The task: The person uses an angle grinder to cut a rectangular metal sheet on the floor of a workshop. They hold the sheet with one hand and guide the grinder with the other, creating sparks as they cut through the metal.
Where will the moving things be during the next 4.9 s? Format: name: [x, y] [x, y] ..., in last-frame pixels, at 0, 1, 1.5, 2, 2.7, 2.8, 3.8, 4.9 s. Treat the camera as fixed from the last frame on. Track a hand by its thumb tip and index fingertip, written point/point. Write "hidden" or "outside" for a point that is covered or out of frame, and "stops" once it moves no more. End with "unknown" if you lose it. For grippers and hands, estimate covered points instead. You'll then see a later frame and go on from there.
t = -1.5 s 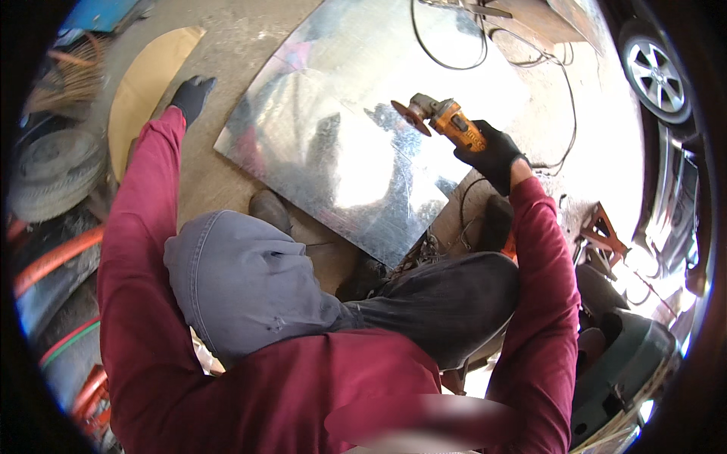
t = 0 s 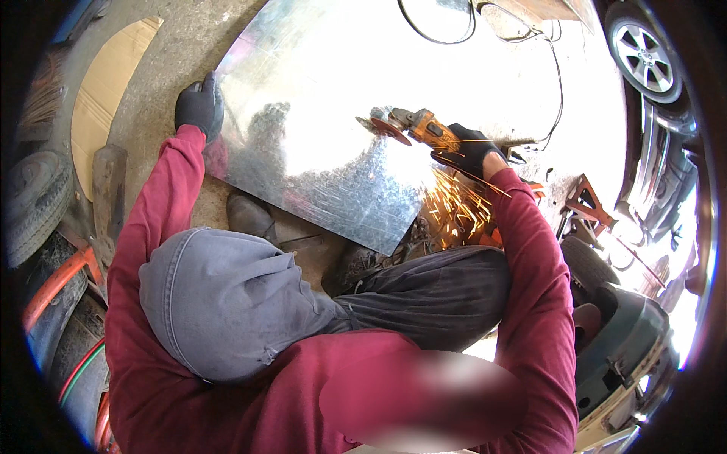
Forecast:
orange angle grinder: [428, 131] [423, 126] [418, 122] [416, 119] [416, 124] [415, 122] [405, 111] [402, 107]
large galvanized metal sheet: [381, 96] [372, 92] [367, 89] [368, 84] [371, 87] [370, 85] [365, 82] [362, 81]
right hand: [435, 156]/[447, 139] [431, 149]/[438, 133] [429, 148]/[436, 133] [421, 143]/[429, 124] [423, 150]/[432, 134] [422, 148]/[431, 131] [410, 138]/[421, 121] [410, 133]/[420, 119]

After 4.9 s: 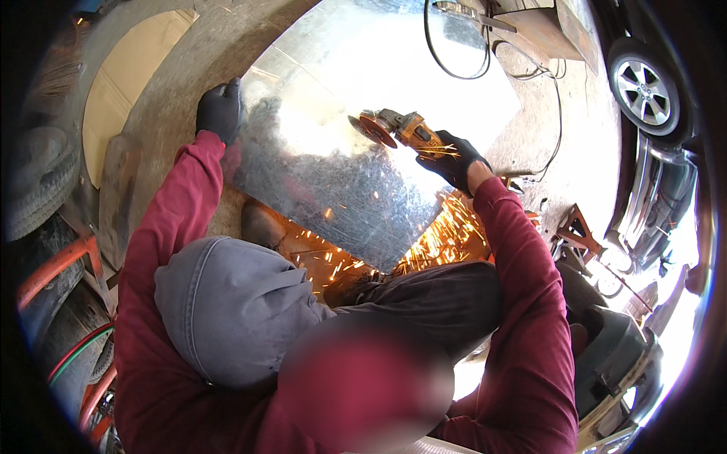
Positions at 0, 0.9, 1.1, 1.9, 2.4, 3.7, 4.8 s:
orange angle grinder: [417, 135] [411, 126] [410, 125] [405, 118] [403, 115] [393, 101] [387, 96]
right hand: [423, 161]/[432, 147] [417, 153]/[425, 133] [413, 152]/[424, 133] [409, 145]/[420, 126] [405, 141]/[417, 122] [398, 129]/[407, 110] [391, 123]/[400, 105]

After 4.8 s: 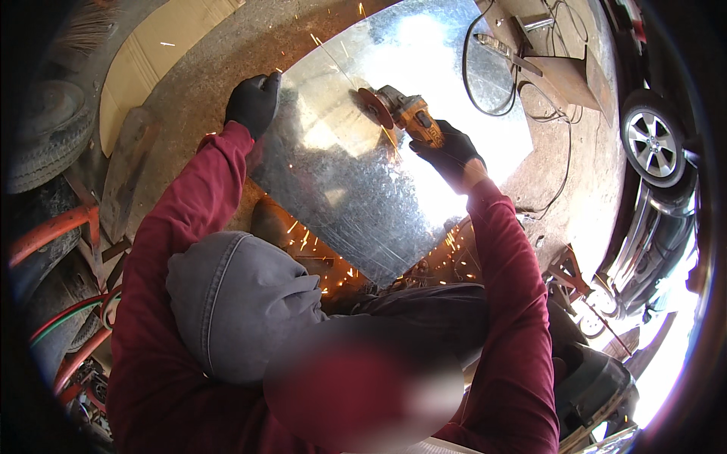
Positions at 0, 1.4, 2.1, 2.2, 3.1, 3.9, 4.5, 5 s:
orange angle grinder: [417, 120] [406, 102] [404, 96] [403, 96] [395, 86] [399, 71] [394, 71] [389, 70]
right hand: [416, 147]/[427, 131] [406, 130]/[415, 113] [401, 124]/[412, 106] [400, 124]/[410, 105] [393, 115]/[404, 99] [396, 100]/[411, 83] [394, 99]/[400, 86] [389, 98]/[399, 84]

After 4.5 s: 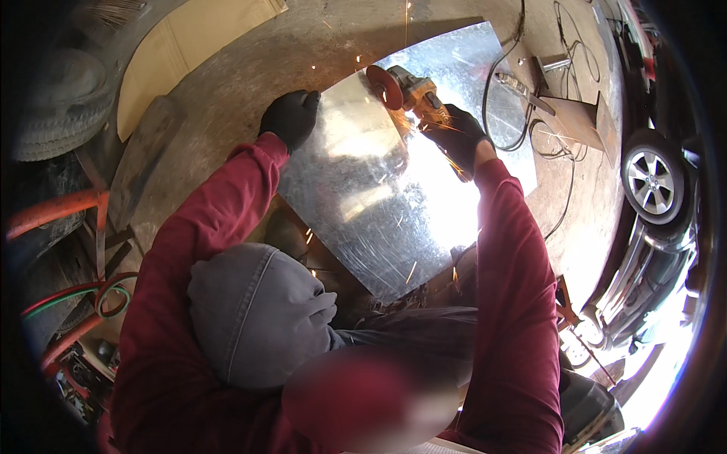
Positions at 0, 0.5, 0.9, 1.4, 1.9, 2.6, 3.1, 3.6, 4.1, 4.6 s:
orange angle grinder: [425, 102] [420, 100] [423, 97] [500, 134] [515, 144] [539, 239] [493, 234] [486, 216] [478, 217] [485, 229]
large galvanized metal sheet: [420, 150] [420, 151] [450, 128] stops
smaller rectangular metal sheet piece: hidden hidden [363, 188] [313, 172] [316, 166] [309, 159] [341, 144] [379, 133] [381, 144] [463, 118]
left hand: [316, 93]/[307, 107] [315, 95]/[304, 112] [316, 94]/[307, 106] [235, 71]/[222, 63] [246, 176]/[253, 182] [227, 139]/[239, 141] [277, 76]/[280, 83] [370, 41]/[369, 45] [337, 104]/[339, 100] [376, 55]/[400, 55]
right hand: [423, 129]/[428, 116] [418, 128]/[427, 114] [420, 118]/[434, 111] [523, 143]/[498, 156] [530, 157]/[496, 165] [546, 233]/[534, 232] [492, 231]/[482, 227] [482, 217]/[476, 212] [467, 219]/[467, 225] [506, 294]/[501, 279]

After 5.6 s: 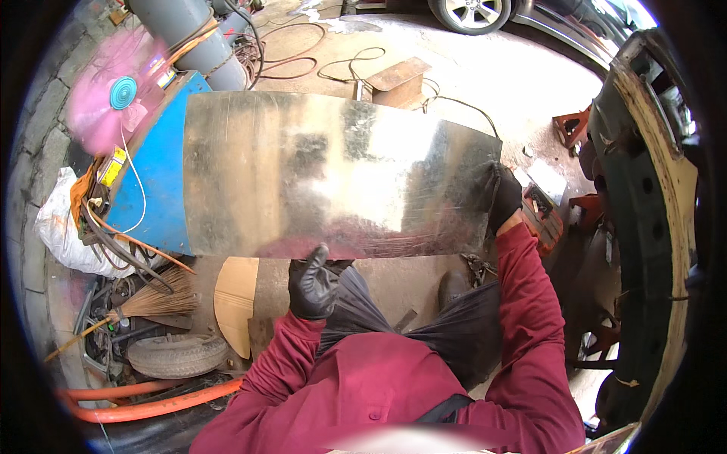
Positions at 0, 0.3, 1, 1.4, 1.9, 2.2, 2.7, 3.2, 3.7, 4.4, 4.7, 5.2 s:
smaller rectangular metal sheet piece: [338, 176] [326, 176] [328, 183] [335, 180] [345, 185] [346, 215] [346, 228] [347, 235] [350, 229] [327, 215] [320, 215] [313, 212]
metal tin snips: [478, 263] [478, 263] [478, 263] [478, 263] [478, 263] [478, 263] [485, 271] [512, 271] [521, 272] [445, 273] [442, 272] [449, 278]
left hand: [316, 251]/[322, 241] [325, 262]/[334, 255] [332, 264]/[334, 254] [302, 246]/[319, 242] [313, 205]/[330, 207] [384, 254]/[387, 259] [295, 243]/[298, 245] [298, 267]/[299, 268] [306, 243]/[308, 254] [288, 211]/[297, 213] [279, 221]/[287, 218] [292, 240]/[261, 232]
right hand: [493, 170]/[488, 168] [492, 161]/[484, 158] [491, 158]/[481, 154] [506, 141]/[501, 130] [512, 278]/[515, 265] [489, 290]/[508, 276] [498, 287]/[508, 273] [528, 291]/[534, 287] [523, 311]/[526, 309] [454, 301]/[470, 278] [439, 306]/[458, 274] [453, 309]/[461, 289]

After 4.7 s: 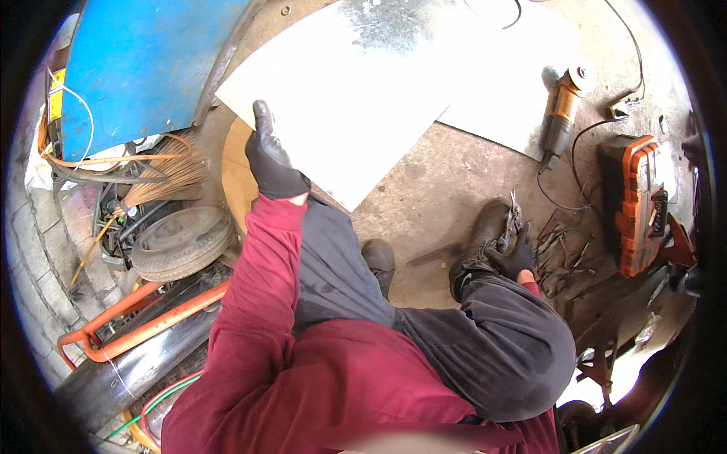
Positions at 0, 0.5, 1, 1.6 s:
smaller rectangular metal sheet piece: [346, 91] [329, 87] [400, 77] [385, 87]
metal tin snips: [513, 221] [517, 233] [517, 209] [460, 196]
left hand: [260, 107]/[285, 91] [274, 152]/[230, 128] [362, 113]/[385, 110] [378, 129]/[383, 114]
right hand: [488, 252]/[528, 221] [502, 262]/[523, 239] [515, 253]/[520, 227] [484, 240]/[479, 205]

